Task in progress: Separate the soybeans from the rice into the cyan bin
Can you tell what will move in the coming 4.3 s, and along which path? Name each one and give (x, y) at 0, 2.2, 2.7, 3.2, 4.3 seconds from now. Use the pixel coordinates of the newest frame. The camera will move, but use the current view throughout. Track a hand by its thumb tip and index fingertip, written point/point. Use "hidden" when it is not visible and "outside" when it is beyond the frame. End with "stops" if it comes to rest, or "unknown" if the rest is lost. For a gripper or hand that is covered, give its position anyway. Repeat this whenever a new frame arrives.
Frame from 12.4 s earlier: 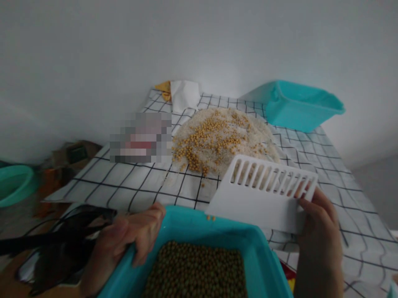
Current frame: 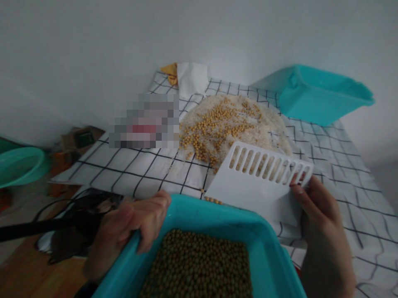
white slotted plastic scraper: (261, 182) (270, 171) (259, 180) (252, 181) (253, 183)
left hand: (145, 222)/(144, 252) (135, 208)/(138, 254) unknown
right hand: (292, 186)/(285, 177) (297, 182)/(293, 168) (286, 186)/(284, 170) (281, 185)/(275, 171) (283, 186)/(280, 171)

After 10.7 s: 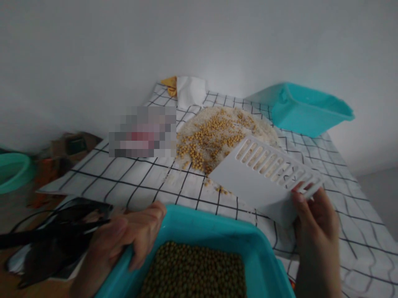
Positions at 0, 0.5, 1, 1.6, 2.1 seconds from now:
white slotted plastic scraper: (267, 180) (265, 179) (271, 177) (263, 185) (260, 189)

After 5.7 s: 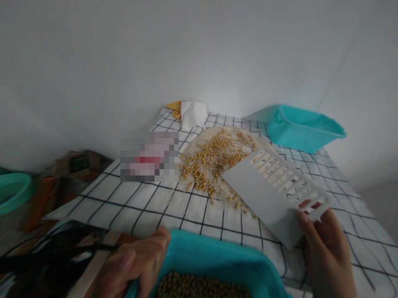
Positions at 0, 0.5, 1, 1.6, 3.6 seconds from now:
cyan bin with soybeans: hidden hidden (202, 273) (201, 281) hidden

